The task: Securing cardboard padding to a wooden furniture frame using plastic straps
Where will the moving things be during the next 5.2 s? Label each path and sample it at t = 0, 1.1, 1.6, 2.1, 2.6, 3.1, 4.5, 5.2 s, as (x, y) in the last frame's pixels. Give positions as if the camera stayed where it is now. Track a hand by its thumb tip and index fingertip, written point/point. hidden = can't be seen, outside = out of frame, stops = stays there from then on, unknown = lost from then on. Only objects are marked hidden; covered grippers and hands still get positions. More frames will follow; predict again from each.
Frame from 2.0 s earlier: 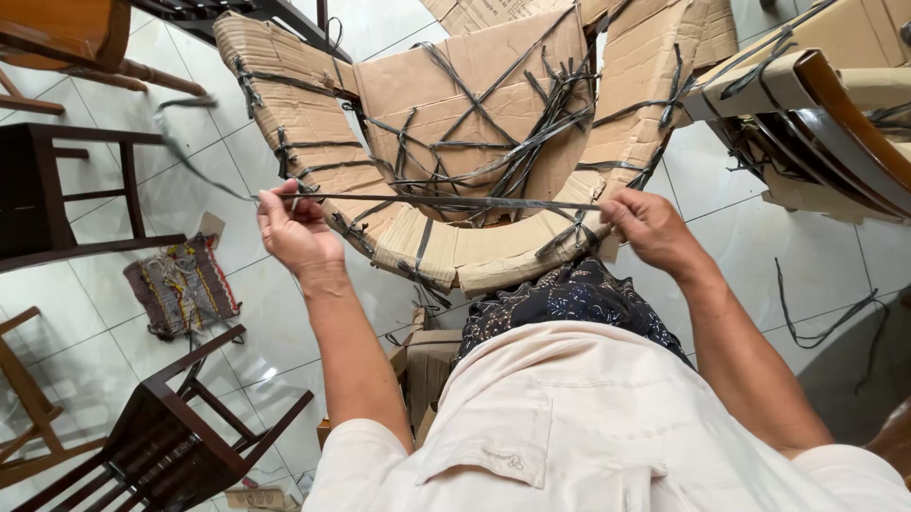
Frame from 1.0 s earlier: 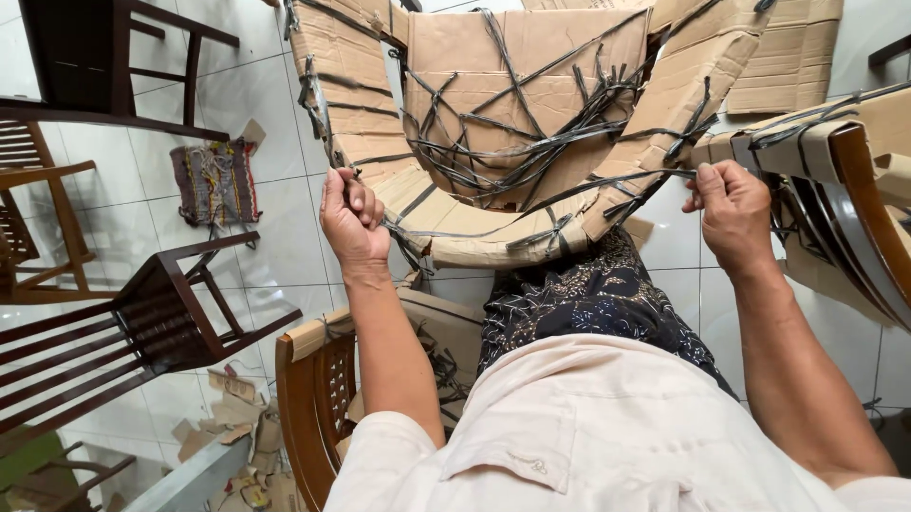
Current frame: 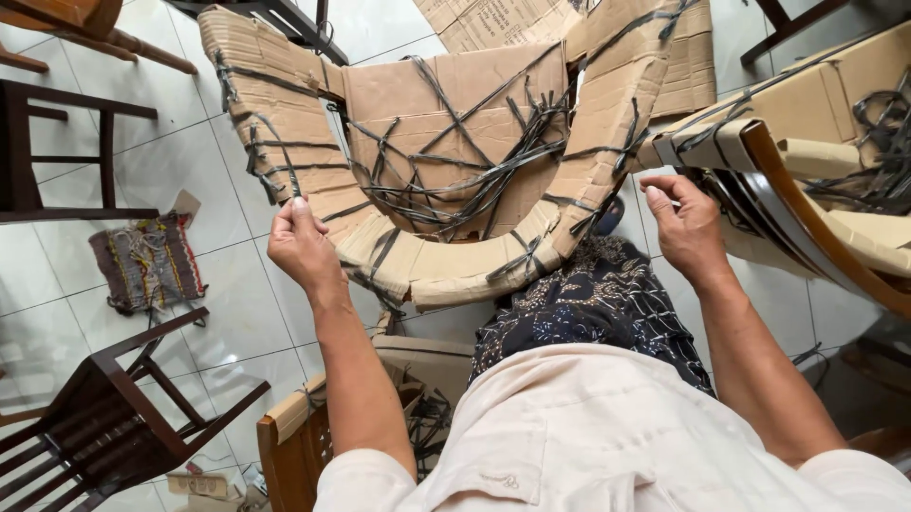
dark grey plastic strap: (289, 171) hidden hidden (609, 89) (682, 70) (676, 80) (648, 82) (642, 102)
left hand: (297, 202)/(302, 199) (578, 112)/(572, 121) (581, 117)/(570, 130) (597, 90)/(582, 116) (696, 46)/(696, 57) (668, 95)/(676, 91) (647, 62)/(640, 88) (640, 118)/(633, 101)
right hand: (653, 187)/(645, 178) (615, 144)/(606, 134) (607, 141)/(599, 148) (680, 101)/(669, 111) (693, 91)/(689, 104) (693, 65)/(690, 79) (654, 94)/(654, 91) (660, 94)/(649, 96)

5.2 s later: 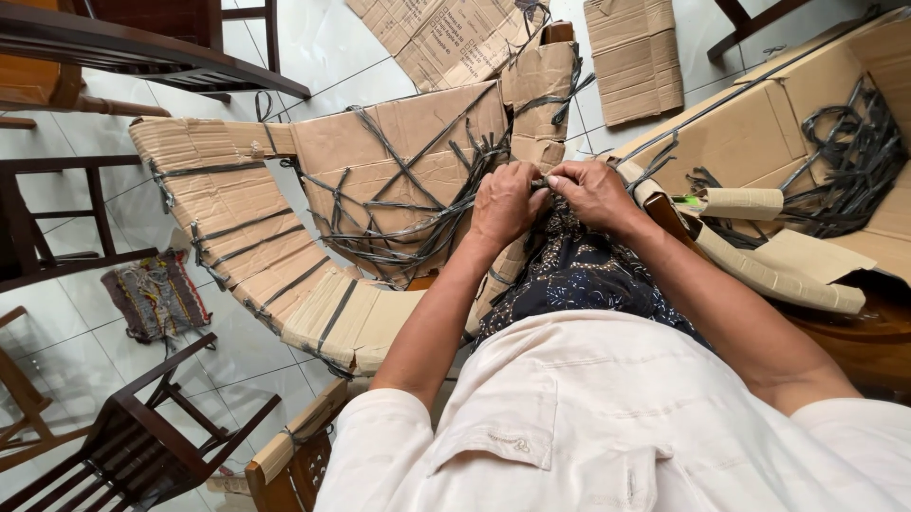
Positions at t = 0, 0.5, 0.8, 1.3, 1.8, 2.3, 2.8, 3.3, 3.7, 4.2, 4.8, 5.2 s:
cardboard-wrapped curved armchair: (391, 202) (391, 202) (391, 202) (391, 202) (391, 202) (391, 202) (391, 202) (391, 202) (391, 202) (391, 202) (411, 202) (419, 199)
dark grey plastic strap: (541, 182) (549, 169) (559, 169) (562, 163) (548, 149) (538, 143) (546, 152) (546, 155) (544, 156) (551, 164) (532, 156) (532, 156)
left hand: (545, 192)/(536, 178) (533, 175)/(533, 178) (529, 165)/(530, 172) (565, 170)/(568, 160) (560, 157)/(559, 156) (547, 153)/(539, 144) (550, 171)/(541, 139) (543, 166)/(544, 158) (550, 170)/(544, 165) (532, 177)/(525, 175) (400, 305)/(385, 296) (392, 314)/(373, 307)
right hand: (553, 180)/(545, 180) (568, 167)/(569, 168) (596, 177)/(596, 183) (571, 162)/(570, 172) (561, 157)/(555, 157) (552, 161)/(552, 161) (559, 158)/(554, 156) (553, 165)/(550, 167) (553, 159)/(548, 162) (574, 157)/(577, 165) (552, 170)/(546, 170) (501, 205)/(508, 201)

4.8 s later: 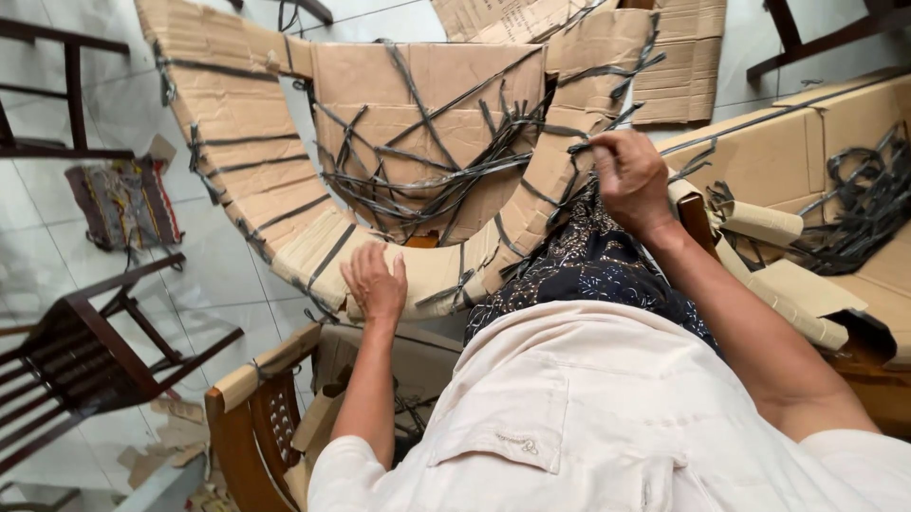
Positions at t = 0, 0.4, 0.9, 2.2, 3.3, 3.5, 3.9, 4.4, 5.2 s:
cardboard-wrapped curved armchair: (424, 156) (405, 168) (399, 180) (418, 200) (388, 189) (378, 186) (370, 178) (379, 177) (391, 178)
dark grey plastic strap: hidden hidden hidden hidden hidden hidden (476, 180) (441, 167) (409, 246)
left hand: (400, 258)/(386, 246) (390, 265)/(371, 254) (385, 264)/(385, 264) (387, 266)/(389, 270) (388, 269)/(387, 267) (386, 269)/(384, 270) (380, 273)/(371, 268) (382, 273)/(374, 269) (364, 229)/(391, 224)
right hand: (599, 145)/(592, 144) (533, 173)/(540, 171) (537, 173)/(537, 175) (544, 177)/(545, 173) (531, 179)/(540, 171) (507, 165)/(529, 170) (487, 169)/(489, 160) (467, 159)/(473, 159) (425, 266)/(419, 263)

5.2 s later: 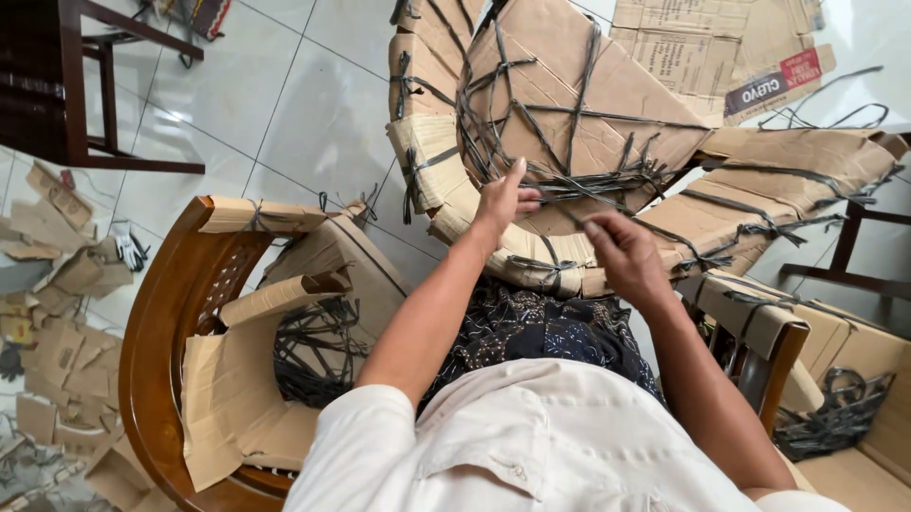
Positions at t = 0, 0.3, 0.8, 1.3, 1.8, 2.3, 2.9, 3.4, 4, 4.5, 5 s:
dark grey plastic strap: (558, 202) (569, 222) (627, 204) (617, 191) (601, 193) (592, 184) (528, 134) (480, 164) (606, 219) (632, 212) (641, 199)
left hand: (521, 158)/(520, 174) (522, 134)/(539, 142) (579, 187)/(604, 209) (593, 186)/(604, 178) (567, 216)/(568, 200) (575, 164)/(580, 162) (415, 60)/(437, 56) (266, 91)/(285, 84) (635, 257)/(620, 203) (604, 197)/(605, 186) (591, 177)/(586, 173)
right hand: (590, 229)/(580, 223) (624, 248)/(619, 243) (618, 225)/(603, 228) (609, 235)/(607, 204) (621, 195)/(605, 198) (635, 182)/(646, 171) (616, 184)/(606, 213) (648, 206)/(647, 236) (604, 218)/(591, 230) (667, 220)/(652, 244) (668, 215)/(639, 179)

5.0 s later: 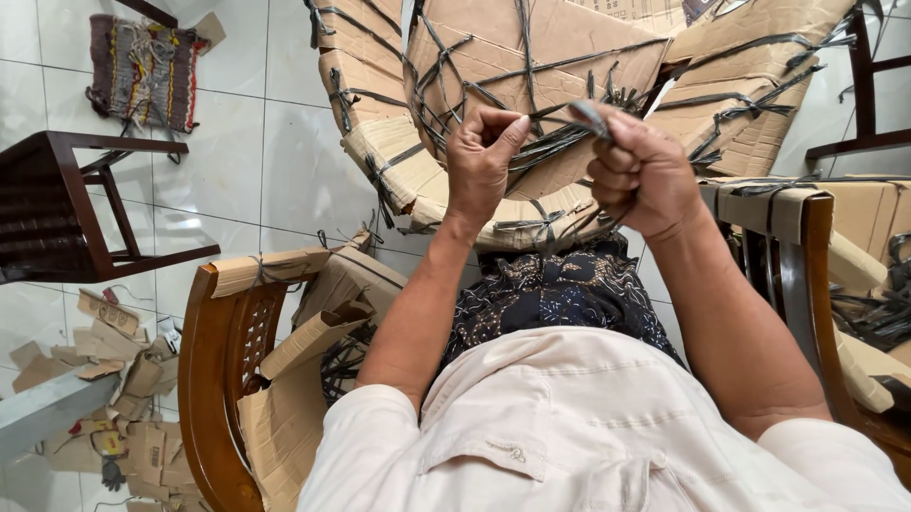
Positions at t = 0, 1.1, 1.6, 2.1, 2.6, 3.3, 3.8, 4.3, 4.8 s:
dark grey plastic strap: (587, 121) (550, 138) (559, 137) (564, 156) (562, 170) (557, 159) (560, 164) (551, 158) (551, 157)
left hand: (531, 118)/(526, 116) (563, 162)/(557, 163) (554, 140)/(563, 148) (566, 146)/(566, 162) (578, 178)/(564, 174) (569, 166)/(560, 176) (563, 173)/(573, 176) (553, 171)/(565, 186) (554, 167)/(564, 185)
right hand: (617, 126)/(578, 102) (563, 169)/(537, 129) (564, 163)/(557, 136) (577, 154)/(571, 165) (569, 143)/(563, 160) (574, 152)/(573, 146) (565, 167)/(567, 159) stops

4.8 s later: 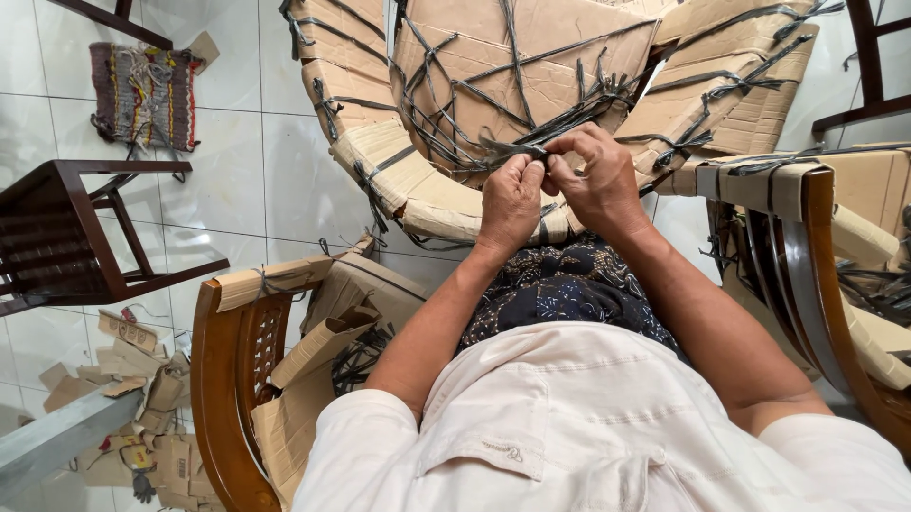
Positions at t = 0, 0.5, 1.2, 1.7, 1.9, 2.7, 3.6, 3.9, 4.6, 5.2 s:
dark grey plastic strap: (535, 152) (569, 141) (536, 156) (549, 142) (553, 139) (480, 185) (499, 172) (509, 194) (539, 194) (532, 191)
left hand: (539, 162)/(550, 180) (541, 159)/(546, 174) (536, 159)/(542, 181) (516, 168)/(507, 161) (513, 171)/(511, 184) (473, 115)/(480, 125) (490, 74)/(505, 87) (534, 112)/(535, 124) (600, 142)/(595, 150) (604, 148)/(595, 160)
right hand: (554, 159)/(547, 152) (603, 143)/(595, 135) (536, 171)/(535, 149) (588, 98)/(590, 129) (608, 81)/(608, 122) (527, 157)/(509, 151) (552, 197)/(544, 180) (643, 233)/(621, 226) (659, 188)/(661, 179) (616, 208)/(624, 208)

